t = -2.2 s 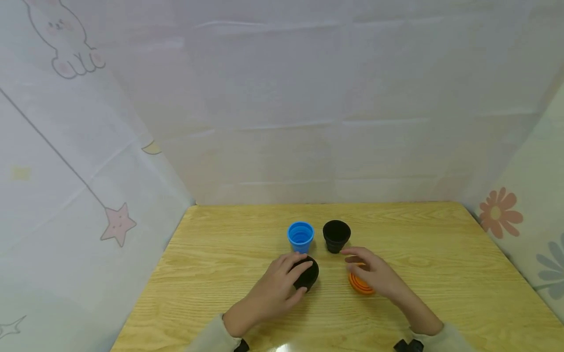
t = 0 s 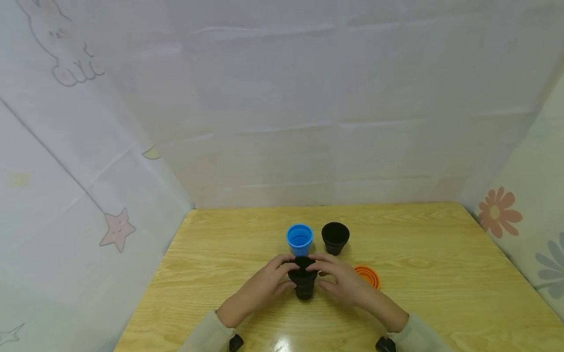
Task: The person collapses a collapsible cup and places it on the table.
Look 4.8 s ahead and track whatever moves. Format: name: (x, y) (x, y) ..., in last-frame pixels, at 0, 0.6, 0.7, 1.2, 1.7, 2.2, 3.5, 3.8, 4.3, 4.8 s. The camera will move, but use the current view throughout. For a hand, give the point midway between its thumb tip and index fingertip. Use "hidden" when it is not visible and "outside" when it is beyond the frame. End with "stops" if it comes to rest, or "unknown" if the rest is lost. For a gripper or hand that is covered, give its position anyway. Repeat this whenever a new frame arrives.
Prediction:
black collapsible cup: (303, 277) (307, 278) (308, 278) (311, 277) (315, 276) (317, 274) (322, 274) stops
left hand: (291, 276) (293, 268) (294, 266) (295, 263) (297, 260) (300, 260) (306, 259) stops
right hand: (304, 277) (306, 266) (307, 265) (312, 261) (314, 259) (317, 258) stops

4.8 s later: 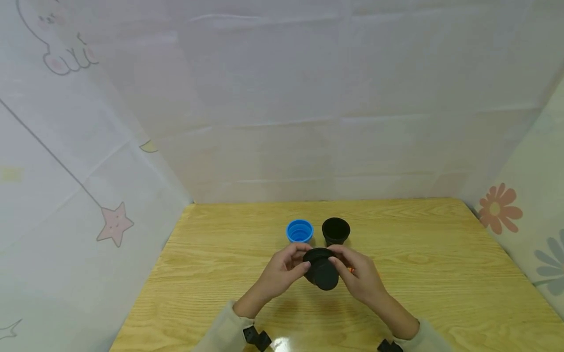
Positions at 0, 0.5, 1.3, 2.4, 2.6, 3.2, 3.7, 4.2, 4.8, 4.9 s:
right hand: (321, 256) (322, 254) (322, 255) (323, 251) (323, 253) (322, 258) (321, 258) (319, 265) stops

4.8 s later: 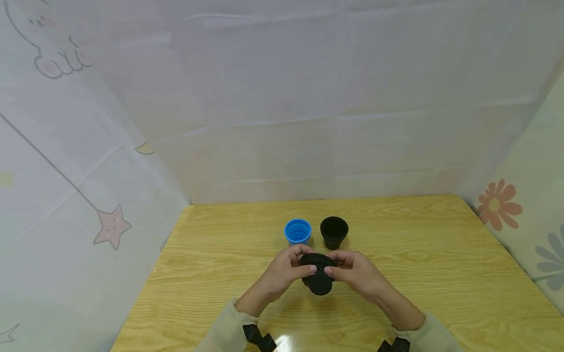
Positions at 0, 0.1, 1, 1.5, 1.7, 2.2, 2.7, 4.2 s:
right hand: (316, 267) (315, 266) (318, 262) (318, 261) (318, 261) (316, 258) stops

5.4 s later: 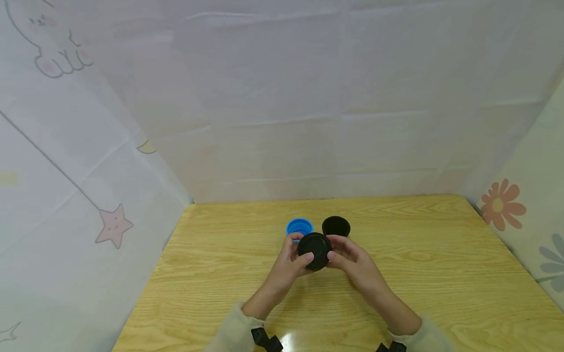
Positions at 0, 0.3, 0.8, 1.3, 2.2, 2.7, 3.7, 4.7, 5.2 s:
black collapsible cup: (315, 251) (317, 253) (321, 261) (314, 250) (317, 260) (319, 264) stops

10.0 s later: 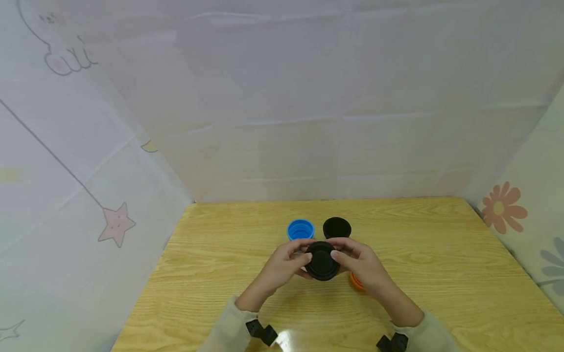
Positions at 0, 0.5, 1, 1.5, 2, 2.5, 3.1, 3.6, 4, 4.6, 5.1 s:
black collapsible cup: (322, 261) (322, 259) (320, 260) (318, 260) (318, 259) (319, 266) (312, 271) (306, 277) (305, 279) stops
left hand: (309, 249) (307, 251) (306, 253) (305, 253) (305, 258) (305, 270) (294, 262) (290, 268) (288, 270) stops
right hand: (322, 248) (322, 247) (321, 248) (321, 247) (322, 253) (320, 256) (313, 259) (307, 264) (304, 268) (303, 267) (306, 271)

